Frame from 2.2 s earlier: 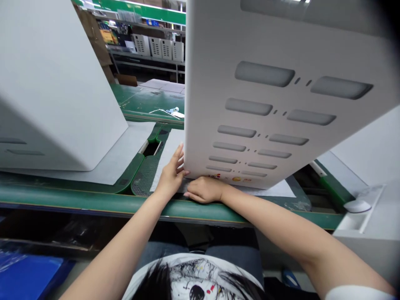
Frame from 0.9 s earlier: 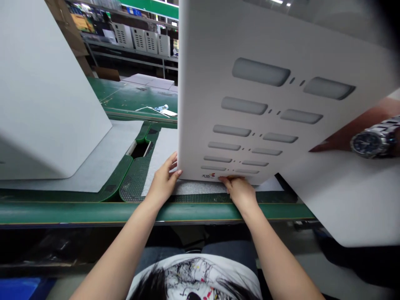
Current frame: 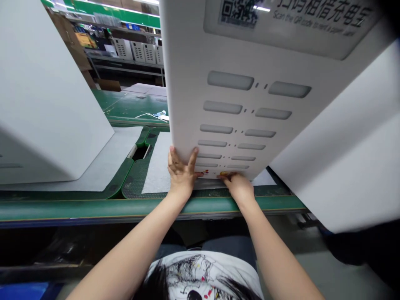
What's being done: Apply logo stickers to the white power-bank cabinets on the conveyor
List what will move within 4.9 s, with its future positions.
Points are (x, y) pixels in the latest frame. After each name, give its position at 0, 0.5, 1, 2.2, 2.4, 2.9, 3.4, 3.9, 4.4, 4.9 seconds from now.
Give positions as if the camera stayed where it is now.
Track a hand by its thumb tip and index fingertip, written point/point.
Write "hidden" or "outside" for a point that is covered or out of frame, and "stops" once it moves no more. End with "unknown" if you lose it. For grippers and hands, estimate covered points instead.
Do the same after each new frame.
clear transfer film: hidden hidden hidden (213, 174) (213, 174) (213, 174) (211, 175) (202, 175) (203, 175) (207, 177)
left hand: (199, 171)/(196, 149) (193, 173)/(191, 149) (195, 171)/(191, 148) (187, 173)/(192, 171) (191, 173)/(195, 171) (195, 169)/(193, 172) (197, 173)/(194, 176) (187, 173)/(187, 173) (188, 175)/(188, 176) (190, 178)/(190, 180)
right hand: (221, 176)/(229, 182) (239, 176)/(246, 184) (242, 175)/(247, 186) (200, 185)/(196, 178) (201, 184)/(198, 181) (205, 177)/(202, 177) (199, 170)/(199, 181) (200, 173)/(200, 180) (203, 176)/(203, 182) (206, 178)/(206, 183)

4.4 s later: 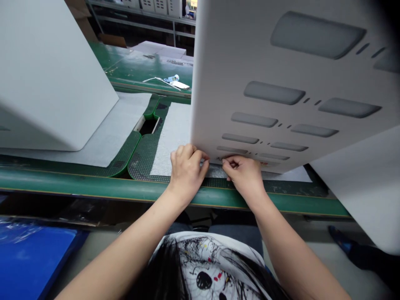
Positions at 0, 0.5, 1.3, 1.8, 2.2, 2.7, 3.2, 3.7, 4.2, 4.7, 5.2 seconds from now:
clear transfer film: (222, 161) (227, 163) (236, 170) (246, 174) (253, 178) (269, 194) (284, 205) (301, 228) (289, 221) (283, 213) (249, 214)
left hand: (205, 159)/(205, 160) (208, 163)/(207, 166) (216, 171)/(217, 170) (239, 183)/(242, 171) (255, 192)/(259, 173) (278, 210)/(283, 191) (288, 227)/(296, 209) (283, 239)/(317, 230) (292, 250)/(276, 228) (283, 282)/(245, 255) (266, 240)/(236, 219)
right hand: (224, 162)/(222, 169) (228, 165)/(226, 171) (244, 175)/(242, 181) (255, 182)/(253, 187) (267, 192)/(263, 197) (291, 213)/(288, 219) (306, 233)/(301, 240) (324, 258)/(323, 269) (382, 241)/(360, 238) (368, 245)/(377, 232) (295, 262)/(264, 232)

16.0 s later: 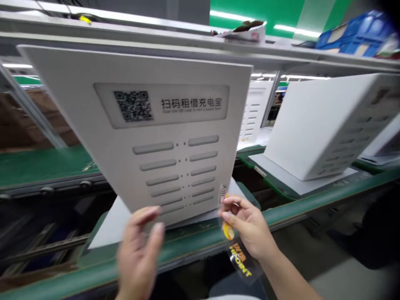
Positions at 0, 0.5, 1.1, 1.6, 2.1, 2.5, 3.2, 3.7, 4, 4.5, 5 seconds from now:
clear sticker with colorful logos: (233, 238) (164, 278) (170, 288) (186, 269) (183, 256) (190, 254) (188, 255) (181, 271) (181, 283) (177, 255) (146, 275)
clear sticker backing film: hidden hidden hidden hidden hidden hidden hidden hidden (175, 272) (128, 250) outside
left hand: (156, 221)/(149, 210) (164, 238)/(157, 231) (183, 255)/(185, 242) (192, 252)/(192, 240) (187, 250)/(190, 236) (188, 255)/(191, 242) (183, 255)/(185, 242) (176, 249)/(182, 253) (176, 242)/(178, 251) (155, 281)/(119, 236) (110, 299)/outside
right hand: (225, 211)/(225, 201) (203, 276)/(200, 285) (191, 258)/(182, 265) (196, 252)/(192, 262) (200, 253)/(189, 252) (196, 252)/(192, 259) (192, 254)/(189, 258) (190, 256)/(180, 254) (195, 258)/(184, 259) (210, 259)/(203, 269) (191, 257)/(188, 262)

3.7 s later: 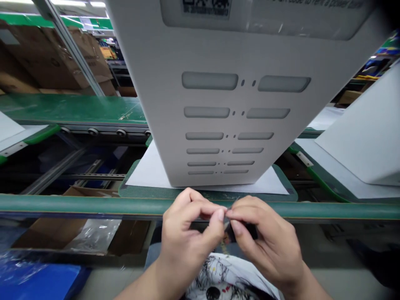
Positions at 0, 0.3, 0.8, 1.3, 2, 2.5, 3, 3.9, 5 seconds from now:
clear sticker with colorful logos: (225, 233) (225, 245) (218, 215) (189, 226) (12, 294) (19, 256) (37, 279) hidden (200, 201)
clear sticker backing film: hidden (217, 232) (170, 194) (122, 228) (43, 260) hidden hidden hidden hidden
left hand: (217, 208)/(225, 215) (220, 202)/(219, 211) (199, 235)/(161, 177) (148, 229)/(139, 243) (61, 256)/(69, 257) unknown
right hand: (235, 221)/(227, 217) (243, 226)/(231, 223) (261, 233)/(259, 243) (250, 227)/(249, 232) (57, 245)/(75, 240) (61, 218)/(70, 215) unknown

